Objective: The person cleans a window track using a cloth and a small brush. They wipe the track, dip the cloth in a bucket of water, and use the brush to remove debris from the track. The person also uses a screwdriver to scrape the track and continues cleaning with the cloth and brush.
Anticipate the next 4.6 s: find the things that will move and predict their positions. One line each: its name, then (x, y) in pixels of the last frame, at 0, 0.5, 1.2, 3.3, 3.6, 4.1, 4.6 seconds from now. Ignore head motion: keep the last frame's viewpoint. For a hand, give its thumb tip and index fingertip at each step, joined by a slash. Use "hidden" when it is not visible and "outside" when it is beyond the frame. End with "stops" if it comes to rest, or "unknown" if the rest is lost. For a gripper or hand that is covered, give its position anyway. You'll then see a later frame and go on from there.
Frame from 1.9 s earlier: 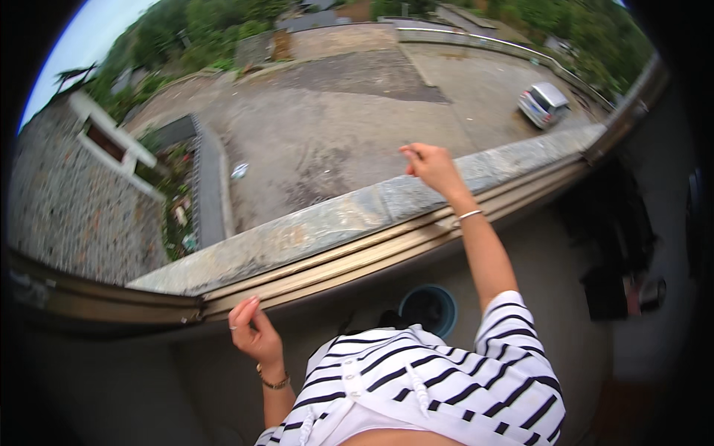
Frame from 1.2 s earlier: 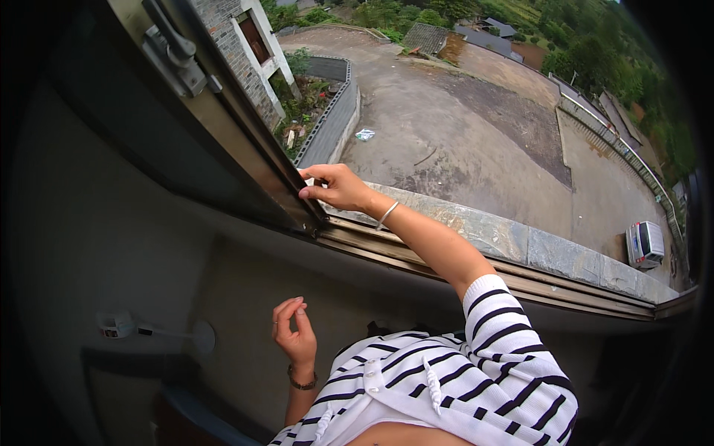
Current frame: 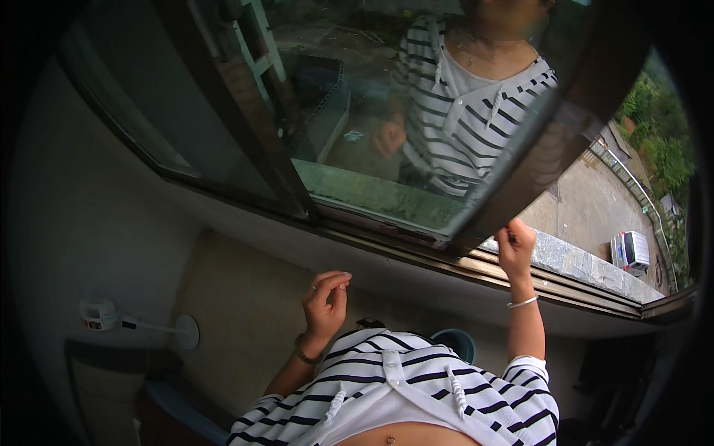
sliding glass window pane (outer sash): (407, 117) (481, 150) (492, 136) (655, 274) hidden hidden hidden
sliding glass window pane with latch (inner sash): (167, 111) (167, 111) (167, 111) (509, 138) (546, 172) (614, 233) (648, 250)
small black-handled screwdriver: (511, 236) hidden hidden (572, 332) (566, 351) (565, 365) (562, 393)
left hand: (341, 282)/(347, 276) (340, 273)/(345, 267) (270, 218)/(244, 203) (266, 167)/(294, 152) (338, 180)/(363, 171) (460, 237)/(458, 196) (566, 276)/(565, 228)
right hand: (500, 226)/(499, 227) (595, 266)/(596, 266) (610, 282)/(616, 285) (579, 318)/(577, 319) (574, 337)/(571, 338) (572, 354)/(571, 354) (571, 383)/(569, 383)

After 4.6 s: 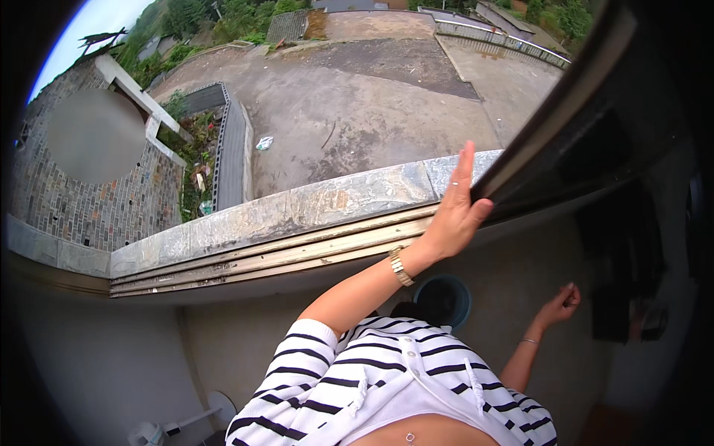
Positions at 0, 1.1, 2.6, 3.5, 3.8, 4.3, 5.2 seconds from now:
sliding glass window pane with latch (inner sash): (591, 139) (542, 192) stops
small black-handled screwdriver: (567, 299) (517, 270) (451, 247) (481, 265) (492, 307) (456, 362) (439, 347)
left hand: (493, 205)/(470, 147) (381, 233)/(402, 232) (282, 254)/(298, 251) (260, 283)/(264, 275) (303, 309)/(312, 304) (392, 336)/(393, 326) (411, 319)/(407, 314)
right hand: (571, 285)/(569, 285) (507, 257)/(508, 254) (432, 239)/(434, 238) (468, 253)/(468, 248) (492, 292)/(482, 294) (453, 347)/(448, 349) (445, 335)/(440, 339)

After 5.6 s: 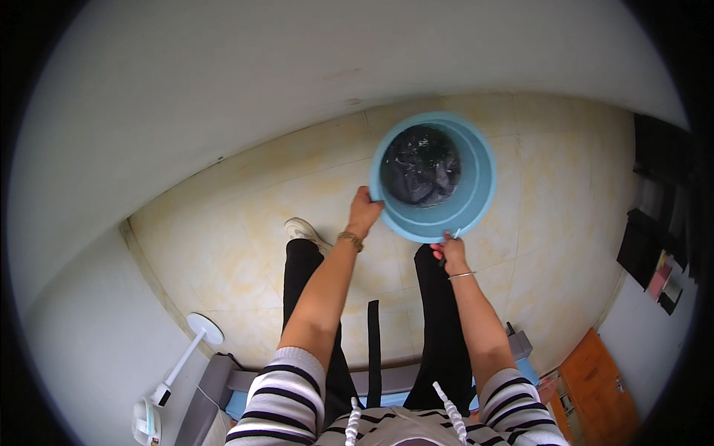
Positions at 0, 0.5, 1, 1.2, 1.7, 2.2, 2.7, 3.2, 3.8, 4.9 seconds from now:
blue plastic bucket: (433, 177) (311, 183) (290, 183) stops
small black-handled screwdriver: (447, 251) (360, 206) (331, 214) (315, 218) (262, 233) (309, 308) hidden hidden hidden hidden
yellow-green sponge: hidden hidden hidden (297, 221) (265, 230) (267, 247) hidden hidden hidden hidden
left hand: (380, 203)/(374, 191) (272, 224)/(260, 214) (316, 230)/(308, 219) (283, 223)/(299, 217) (263, 215)/(283, 219) (243, 221)/(253, 226) unknown
right hand: (444, 229)/(439, 234) (355, 213)/(357, 210) (336, 181)/(331, 172) (304, 223)/(303, 215) (255, 243)/(271, 221) (301, 325)/(295, 287) unknown

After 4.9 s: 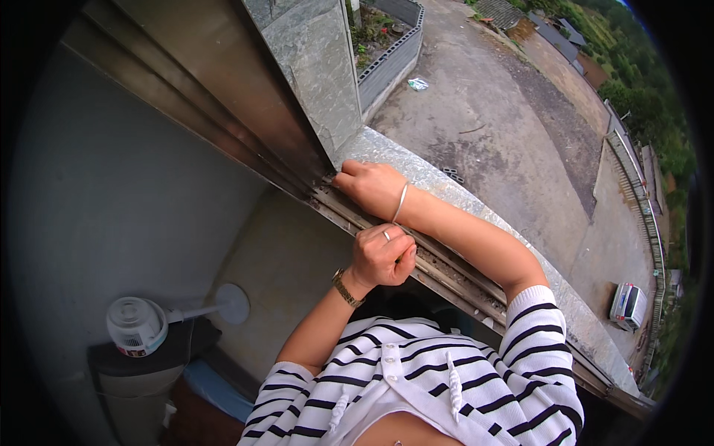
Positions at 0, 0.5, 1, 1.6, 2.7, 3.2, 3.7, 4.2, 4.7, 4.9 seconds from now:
small black-handled screwdriver: (332, 182) (347, 215) (317, 195) (341, 187) (338, 177) (373, 196) (346, 177) (353, 202) (330, 180) (357, 193)
right hand: (351, 192)/(346, 186) (350, 213)/(343, 208) (342, 212)/(337, 204) (350, 194)/(348, 186) (359, 189)/(356, 182) (384, 205)/(385, 198) (362, 186)/(362, 182) (367, 207)/(362, 201) (356, 194)/(350, 187) (372, 200)/(363, 194)

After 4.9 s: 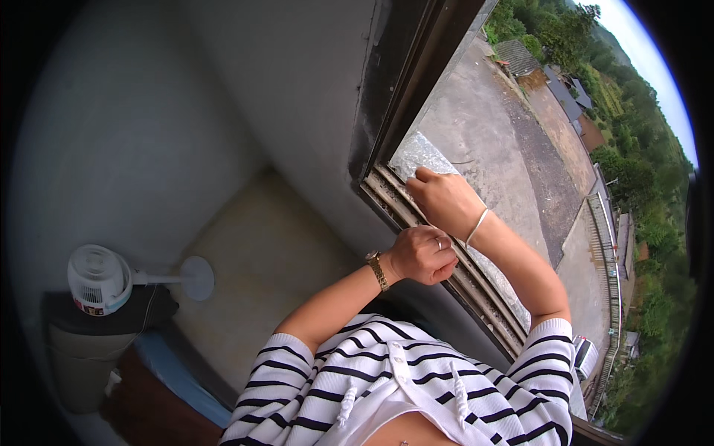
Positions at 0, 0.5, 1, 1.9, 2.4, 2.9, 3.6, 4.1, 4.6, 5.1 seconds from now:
small black-handled screwdriver: (407, 187) (388, 172) (413, 207) (378, 177) (385, 193) (408, 177) (432, 196) (454, 209) (437, 232) (422, 220)
left hand: (453, 255)/(444, 258) (456, 261)/(446, 263) (455, 259)/(443, 263) (448, 265)/(441, 266) (450, 268)/(448, 265) (452, 264)/(441, 265) (449, 263)/(439, 265) (441, 262)/(436, 264) (384, 198)/(387, 203) (382, 198)/(386, 205)
right hand: (420, 198)/(413, 190) (413, 196)/(407, 185) (419, 204)/(417, 198) (398, 202)/(396, 195) (396, 213)/(393, 204) (422, 189)/(422, 186) (442, 207)/(445, 205) (453, 218)/(453, 213) (444, 246)/(443, 238) (432, 235)/(424, 216)

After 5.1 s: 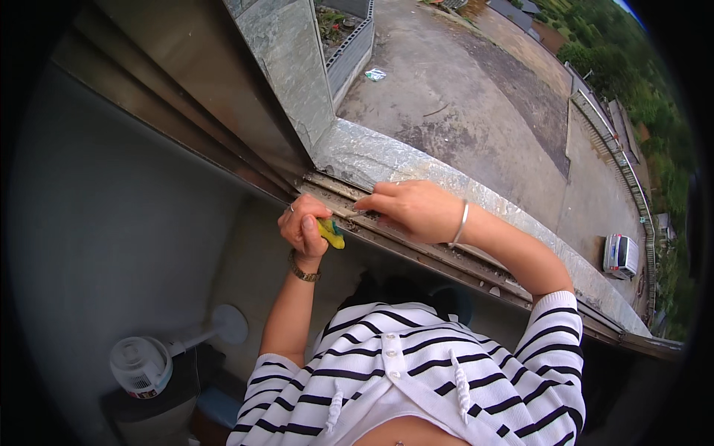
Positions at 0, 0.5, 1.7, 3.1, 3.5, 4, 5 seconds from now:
small black-handled screwdriver: (366, 213) (344, 218) (344, 208) (334, 197) (328, 202) (406, 240) (417, 220)
yellow-green sponge: (331, 233) hidden (327, 230) (328, 243) (323, 266) (340, 260) (367, 222)
right hand: (384, 223)/(366, 208) (353, 226)/(341, 212) (348, 225)/(345, 217) (353, 203)/(328, 191) (343, 201)/(320, 191) (416, 236)/(398, 224) (426, 222)/(405, 218)

